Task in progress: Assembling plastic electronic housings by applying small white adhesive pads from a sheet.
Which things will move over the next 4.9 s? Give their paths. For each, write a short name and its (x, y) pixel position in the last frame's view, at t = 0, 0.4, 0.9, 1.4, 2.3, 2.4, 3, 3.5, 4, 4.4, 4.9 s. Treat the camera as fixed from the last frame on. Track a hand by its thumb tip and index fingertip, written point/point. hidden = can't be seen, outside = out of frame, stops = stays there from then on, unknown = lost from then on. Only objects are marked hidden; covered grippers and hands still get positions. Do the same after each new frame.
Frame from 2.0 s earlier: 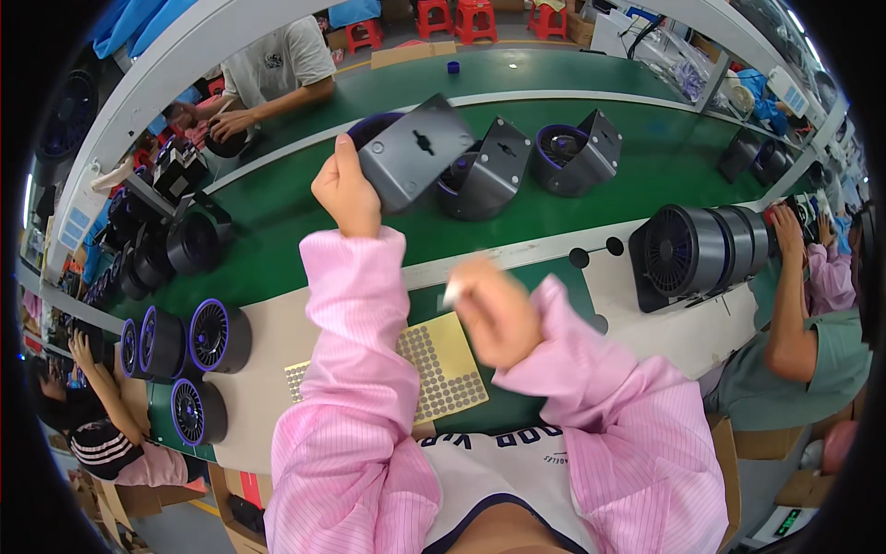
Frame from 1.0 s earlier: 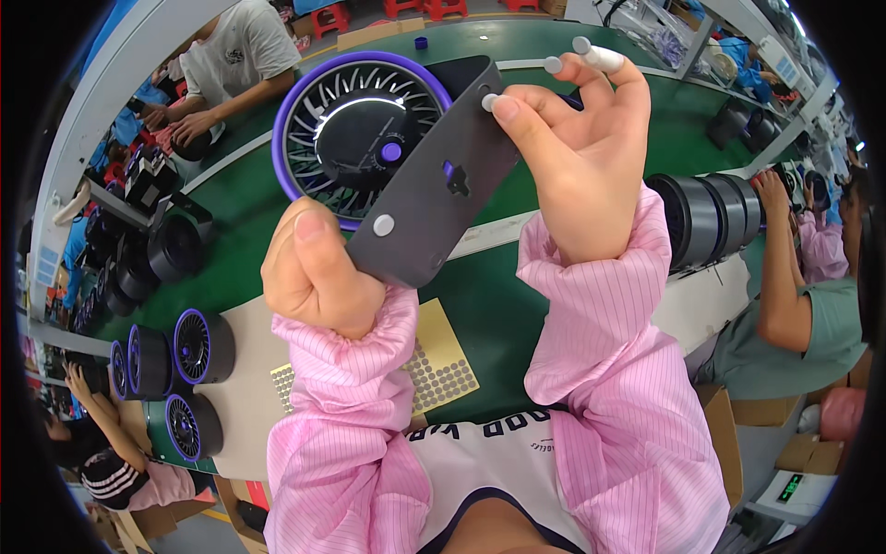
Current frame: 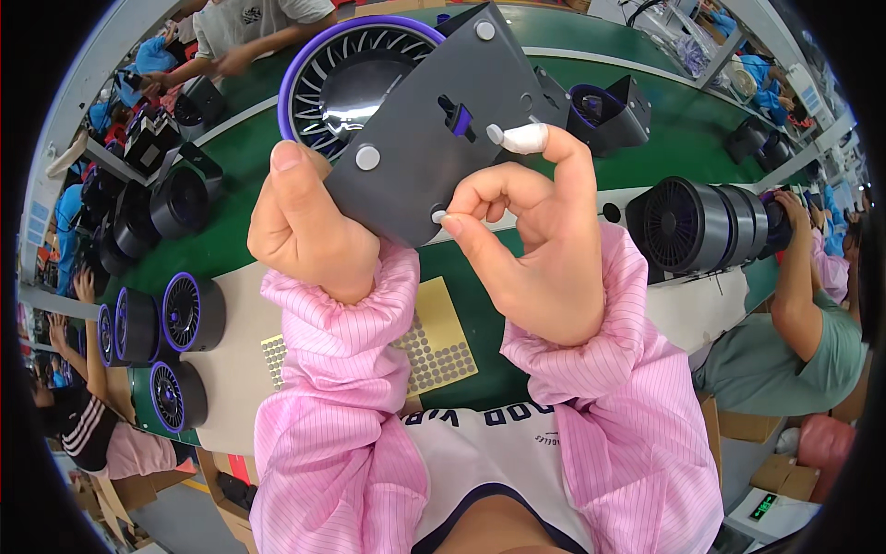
gray fan with purple rim: (408, 122) (417, 117) (424, 114) (432, 94) (537, 115) stops
gray fan with purple rim: hidden hidden hidden (281, 96) (344, 82) (355, 78) (453, 135) (455, 133) (443, 131) (463, 136) (483, 129)
left hand: (272, 155)/(336, 200) (268, 160)/(329, 206) (277, 161)/(333, 219) (357, 81)/(377, 120) (230, 107)/(271, 87) (227, 107)/(279, 88) (399, 173)/(384, 205) (416, 168)/(391, 198) (340, 146)/(350, 183) (340, 171)/(354, 204) (355, 184)/(360, 210)
right hand: (455, 220)/(511, 134) (533, 126)/(552, 107) (540, 114)/(536, 114) (437, 322)/(443, 296) (446, 344)/(441, 339) (448, 330)/(443, 322) (493, 192)/(611, 64) (503, 168)/(624, 70) (491, 226)/(572, 125) (566, 95)/(624, 44) (585, 62)/(633, 35)

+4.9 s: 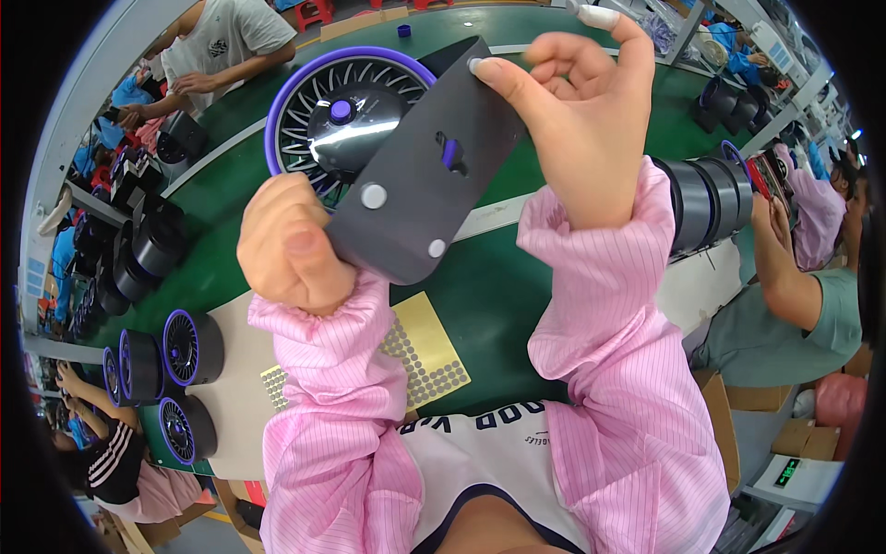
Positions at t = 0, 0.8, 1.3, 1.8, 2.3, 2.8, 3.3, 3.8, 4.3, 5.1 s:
gray fan with purple rim: (395, 152) (384, 148) (297, 128) (354, 140) stops
gray fan with purple rim: hidden hidden hidden (252, 138) (277, 116) (373, 146) (368, 147) (364, 150) (379, 146) (374, 143)
left hand: (292, 223)/(315, 239) (245, 223)/(297, 232) (252, 143)/(283, 140) (268, 138)/(238, 157) (199, 139)/(226, 132) (303, 179)/(326, 224) (287, 178)/(325, 215) (258, 178)/(315, 193) (266, 193)/(315, 243) (219, 199)/(281, 242)
right hand: (512, 58)/(563, 19) (492, 139)/(503, 120) (433, 379)/(425, 361) (437, 383)/(433, 375) (438, 374)/(433, 371) (410, 211)/(523, 60) (431, 202)/(528, 82) (423, 232)/(479, 119) (495, 67)/(542, 18) (497, 130)/(498, 126)

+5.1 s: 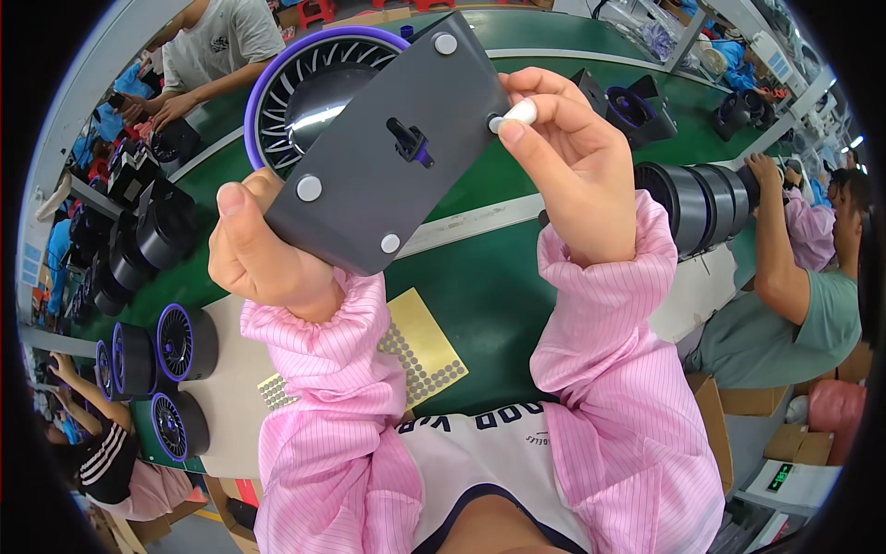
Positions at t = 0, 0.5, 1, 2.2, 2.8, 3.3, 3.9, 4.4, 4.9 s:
gray fan with purple rim: (381, 138) (354, 111) (438, 114) stops
gray fan with purple rim: hidden hidden (254, 147) (343, 165) (354, 164) (356, 152) (381, 145) (365, 144) (340, 109)
left hand: (222, 189)/(284, 235) (284, 108)/(317, 130) (306, 118)/(281, 133) (296, 189)/(325, 222) (249, 180)/(301, 214) (249, 181)/(300, 214) (248, 198)/(299, 225) (206, 208)/(277, 237) (268, 123)/(307, 123)
right hand: (504, 130)/(505, 126) (431, 337)/(429, 315) (441, 385)/(436, 377) (396, 204)/(508, 48) (429, 239)/(499, 121) (465, 129)/(534, 46) (503, 73)/(544, 39) (493, 122)/(491, 117) (434, 358)/(431, 338)

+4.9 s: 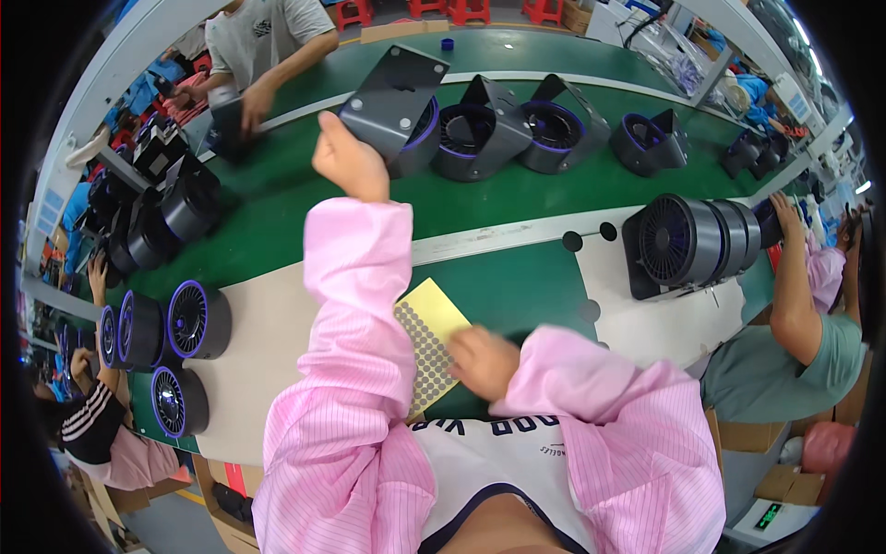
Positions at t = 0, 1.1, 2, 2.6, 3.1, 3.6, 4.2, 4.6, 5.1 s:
gray fan with purple rim: (393, 111) (516, 127) stops
gray fan with purple rim: hidden (299, 129) (419, 145) (421, 146) (433, 147) (435, 146) (438, 144) (441, 125) (410, 118)
yellow sheet of adhesive pads: (426, 346) (410, 358) (457, 335) (457, 335) (457, 335) (457, 335) (457, 335) (457, 335) (429, 352)
left hand: (321, 114)/(357, 121) (247, 125)/(264, 132) (306, 137)/(360, 177) (340, 145)/(381, 174) (381, 155)/(402, 195) unknown
right hand: (452, 363)/(451, 343) (474, 378)/(469, 369) (463, 234)/(520, 128) (477, 197)/(530, 102) (474, 146)/(544, 55) (537, 93)/(581, 48) (544, 140)/(541, 137) (527, 127)/(558, 109) (426, 393)/(426, 345)

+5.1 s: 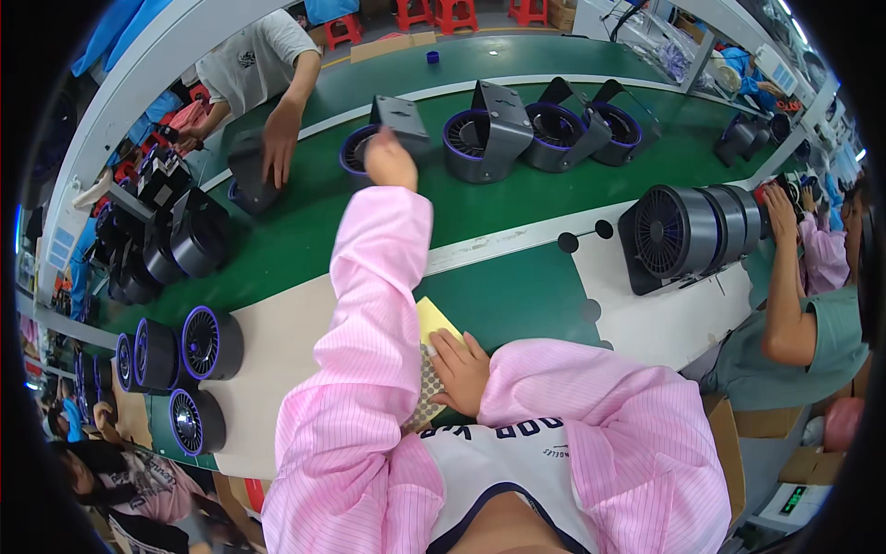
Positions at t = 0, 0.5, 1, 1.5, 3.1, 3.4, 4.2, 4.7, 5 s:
gray fan with purple rim: (385, 140) (476, 134) stops
gray fan with purple rim: hidden (263, 162) (322, 147) (364, 150) (398, 173) (402, 169) (403, 165) (378, 126) (402, 153)
yellow sheet of adhesive pads: (432, 360) (406, 358) (423, 334) (437, 340) (437, 340) (437, 340) (437, 340) (429, 340) (434, 333)
left hand: (383, 127)/(389, 134) (269, 148)/(249, 167) (259, 147)/(291, 158) (275, 157)/(317, 183) (327, 216)/(349, 257) (334, 218)/(349, 257) (270, 225)/(324, 251) (345, 119)/(363, 140) (357, 143)/(362, 138)
right hand: (434, 400)/(431, 354) (452, 317)/(447, 292) (457, 313)/(459, 303) (453, 290)/(449, 280) (511, 83)/(560, 34) (502, 88)/(559, 38) (518, 152)/(517, 145) (443, 313)/(456, 289) (454, 319)/(454, 306)

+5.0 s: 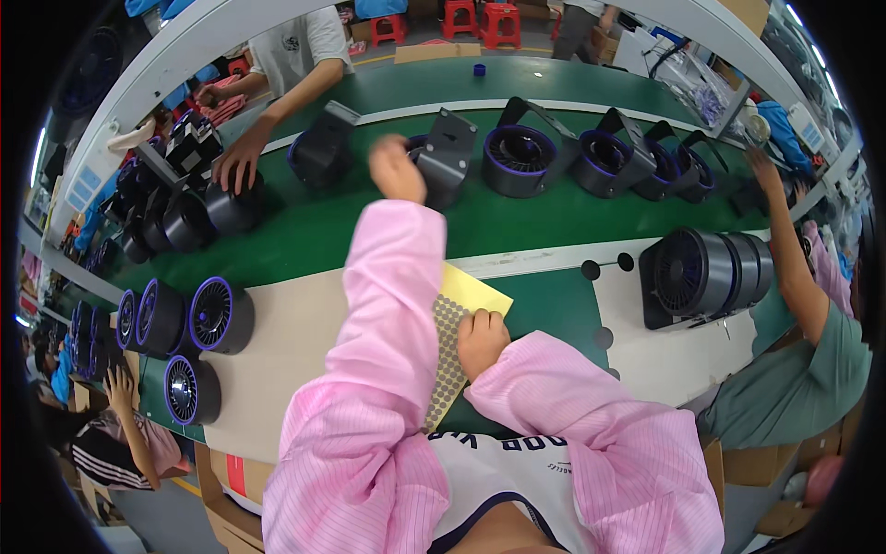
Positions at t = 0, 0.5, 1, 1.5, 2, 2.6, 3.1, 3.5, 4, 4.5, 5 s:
gray fan with purple rim: (323, 147) (339, 146) (434, 170) (425, 176) (429, 178) (468, 174) (472, 172) (461, 167) (455, 160) (417, 173) (447, 181)
gray fan with purple rim: hidden hidden hidden hidden hidden hidden hidden hidden hidden (301, 161) (314, 148)
yellow sheet of adhesive pads: (450, 341) (426, 350) (462, 343) (462, 343) (462, 343) (462, 343) (462, 343) (462, 343) (462, 343) (450, 339) (418, 357)
left hand: (396, 145)/(401, 141) (294, 136)/(305, 144) (301, 170)/(366, 209) (307, 178)/(380, 203) (359, 180)/(402, 225) (334, 196)/(376, 238) (341, 206)/(379, 253) (282, 209)/(340, 256) (301, 204)/(352, 251) (390, 155)/(403, 167) (294, 134)/(294, 153)
right hand: (469, 330)/(471, 318) (463, 324)/(466, 322) (495, 256)/(561, 186) (471, 241)/(538, 151) (464, 202)/(546, 96) (555, 117)/(603, 72) (551, 116)/(604, 79) (554, 172)/(554, 164) (524, 168)/(543, 144) (452, 341)/(459, 330) (458, 335)/(460, 331)

